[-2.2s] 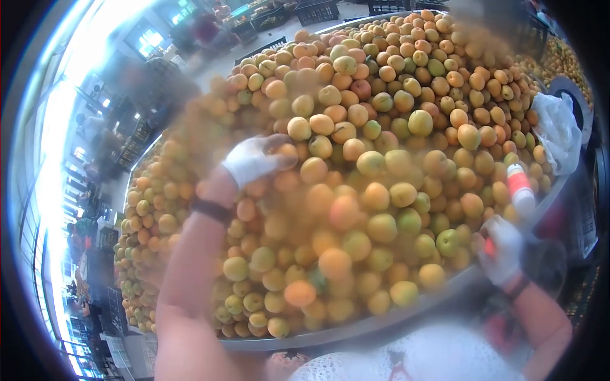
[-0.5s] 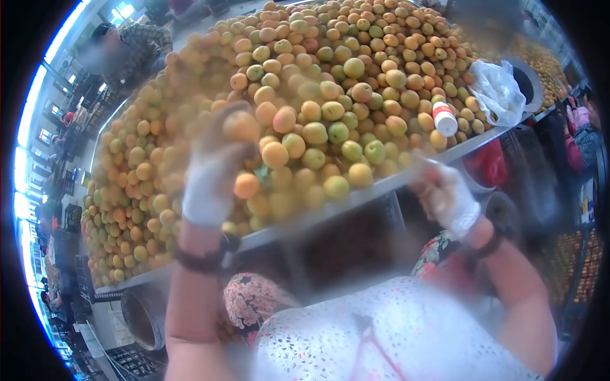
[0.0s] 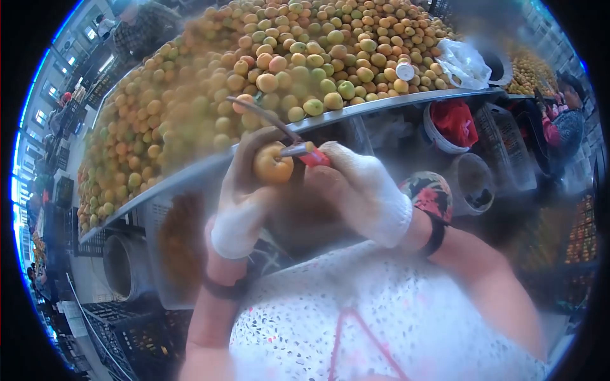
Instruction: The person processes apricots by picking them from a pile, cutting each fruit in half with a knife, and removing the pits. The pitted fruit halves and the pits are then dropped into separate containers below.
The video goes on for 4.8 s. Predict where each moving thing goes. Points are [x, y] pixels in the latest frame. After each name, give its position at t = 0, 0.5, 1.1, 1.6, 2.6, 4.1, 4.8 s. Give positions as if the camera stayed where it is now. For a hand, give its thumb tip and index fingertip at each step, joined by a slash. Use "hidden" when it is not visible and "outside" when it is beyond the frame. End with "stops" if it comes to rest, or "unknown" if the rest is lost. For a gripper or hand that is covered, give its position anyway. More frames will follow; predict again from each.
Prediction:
red-handled pitting knife: [299, 145] [284, 197] [303, 188] [331, 180] [322, 171] [333, 138] [359, 116]
yellow-orange apricot: [273, 164] [257, 209] [279, 197] [289, 168] [298, 143] hidden [325, 172]
left hand: [281, 193]/[274, 129] [264, 227]/[260, 188] [276, 223]/[291, 164] [303, 189]/[293, 138] [269, 140]/[309, 140] [316, 198]/[412, 187] [283, 162]/[316, 159]
right hand: [311, 174]/[316, 169] [303, 217]/[283, 207] [317, 202]/[323, 229] [337, 202]/[342, 195] [326, 191]/[338, 185] [334, 162]/[337, 156] [344, 159]/[339, 142]

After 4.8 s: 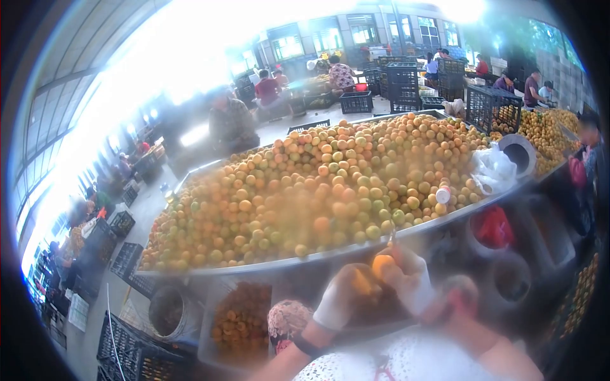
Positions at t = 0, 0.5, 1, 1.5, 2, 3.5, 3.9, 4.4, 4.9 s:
red-handled pitting knife: [393, 242] [397, 255] [377, 270] [389, 269] [395, 258] [382, 267] [382, 268] [382, 270] [363, 253]
yellow-orange apricot: [373, 273] [386, 280] [386, 286] [385, 293] [240, 304] hidden hidden hidden hidden
orange apricot: [321, 225] [321, 225] [321, 225] [321, 225] [321, 225] [363, 273] [368, 265] [369, 265] [342, 272]
left hand: [349, 266]/[369, 267] [387, 297]/[388, 280] [375, 280]/[384, 281] [384, 299]/[385, 298] [233, 303]/[227, 302] [365, 285]/[360, 251] [353, 255]/[363, 249] [354, 255]/[366, 252] [358, 280]/[342, 252]
right hand: [383, 266]/[382, 257] [397, 269]/[388, 273] [384, 288]/[389, 269] [394, 292]/[394, 283] [400, 272]/[400, 266] [383, 283]/[387, 279] [382, 281]/[389, 278] [381, 283]/[388, 277] [379, 268]/[359, 282]

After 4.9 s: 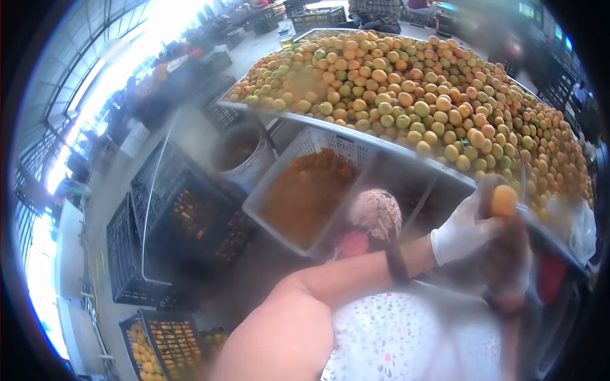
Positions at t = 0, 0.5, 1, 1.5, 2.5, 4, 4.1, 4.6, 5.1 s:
red-handled pitting knife: [522, 198] [498, 212] [488, 225] [494, 219] [510, 239] [504, 205] [502, 202] [513, 205] [521, 214]
orange apricot: [502, 201] [449, 206] [487, 205] [525, 208] [538, 220] hidden hidden [501, 216] [501, 225]
left hand: [503, 221]/[504, 181] [452, 218]/[457, 178] [480, 215]/[485, 179] [517, 199]/[519, 189] [535, 225]/[526, 205] [490, 205]/[500, 215] [488, 199]/[499, 209] [475, 182]/[491, 197] [499, 224]/[500, 219]
right hand: [521, 224]/[505, 224] [502, 228]/[486, 228] [479, 245]/[486, 243] [482, 237]/[488, 235] [502, 249]/[507, 245] [500, 217]/[509, 219] [493, 218]/[505, 215] [499, 223]/[505, 211] [507, 227]/[502, 226]

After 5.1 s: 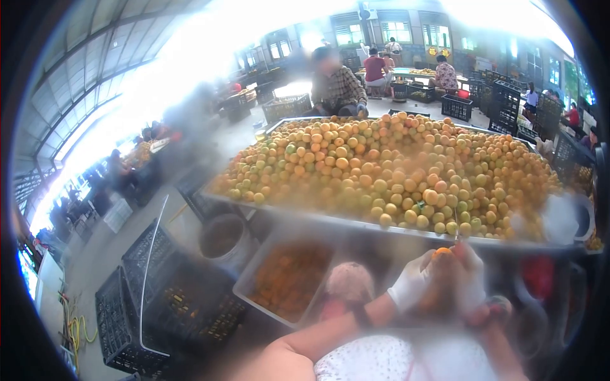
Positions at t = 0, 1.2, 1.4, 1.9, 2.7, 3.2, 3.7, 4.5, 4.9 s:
red-handled pitting knife: [457, 243] [444, 247] [436, 249] [450, 257] [485, 252] [482, 246] [481, 243] [461, 251] [461, 240]
orange apricot: [442, 257] [433, 274] [427, 271] [383, 251] hidden hidden hidden hidden hidden
blushed orange apricot: hidden hidden hidden hidden hidden hidden [447, 174] [448, 245] [453, 237]
left hand: [441, 257]/[447, 254] [428, 247]/[440, 264] [422, 250]/[432, 270] [386, 242]/[385, 250] [428, 212]/[426, 206] [436, 200]/[432, 185] [448, 182]/[452, 176] [445, 230]/[450, 234] [454, 228]/[453, 224]
right hand: [448, 256]/[444, 258] [439, 265]/[445, 261] [435, 267]/[441, 260] [452, 273]/[457, 264] [482, 266]/[482, 265] [480, 257]/[481, 257] [478, 250]/[476, 250] [458, 260]/[461, 259] [457, 252]/[448, 260]

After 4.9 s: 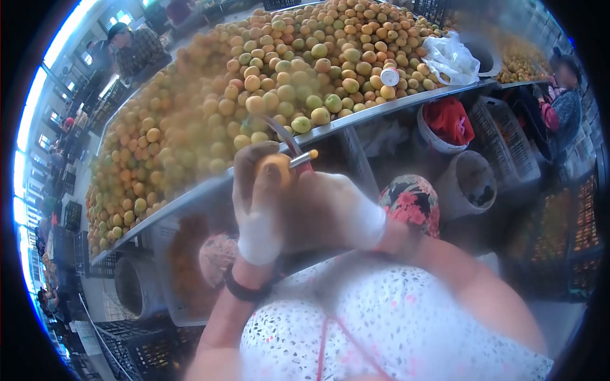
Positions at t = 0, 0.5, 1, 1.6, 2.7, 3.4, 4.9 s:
red-handled pitting knife: [301, 159] [297, 192] [302, 193] [300, 178] [322, 137] [289, 208] [297, 181]
blushed orange apricot: [275, 171] [249, 180] [262, 179] [271, 158] [305, 173] hidden [275, 206]
left hand: [263, 161]/[269, 148] [233, 197]/[245, 150] [269, 198]/[272, 148] [239, 154]/[277, 148] [308, 183]/[301, 161] [291, 151]/[321, 144] [240, 193]/[263, 179]
right hand: [302, 184]/[299, 197] [306, 216]/[300, 219] [306, 218]/[303, 212] [300, 199]/[312, 190] [324, 160]/[328, 154] [318, 220]/[328, 198] [297, 200]/[287, 190]

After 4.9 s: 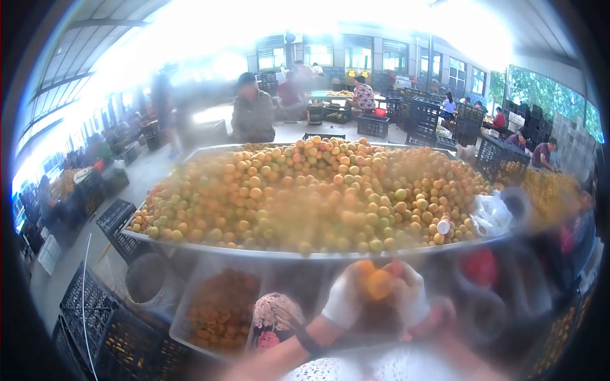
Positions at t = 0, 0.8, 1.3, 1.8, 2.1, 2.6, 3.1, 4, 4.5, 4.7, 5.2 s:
red-handled pitting knife: [393, 268] [388, 259] [372, 274] [423, 264] [461, 263] [449, 284] [439, 279] [414, 279] [409, 277] [415, 274] [415, 273]
blushed orange apricot: [373, 279] [370, 277] [373, 283] [377, 290] [380, 285] [377, 285] [290, 289] [215, 282] hidden hidden hidden
yellow apricot: hidden hidden hidden hidden hidden hidden hidden hidden hidden [354, 210] [367, 211]
left hand: [354, 265]/[367, 264] [371, 272]/[377, 279] [364, 274]/[376, 274] [386, 297]/[381, 272] [388, 295]/[384, 268] [385, 291]/[385, 271] [382, 291]/[396, 271] [215, 272]/[207, 267] [359, 226]/[362, 211] [358, 220]/[361, 206] [369, 208]/[369, 206]
right hand: [389, 277]/[385, 271] [379, 267]/[376, 267] [376, 283]/[380, 273] [414, 276]/[416, 272] [432, 262]/[422, 268] [417, 269]/[405, 284] [415, 266]/[412, 279] [399, 271]/[395, 279] [392, 275]/[392, 280] [398, 272]/[397, 277] [399, 268]/[396, 274]

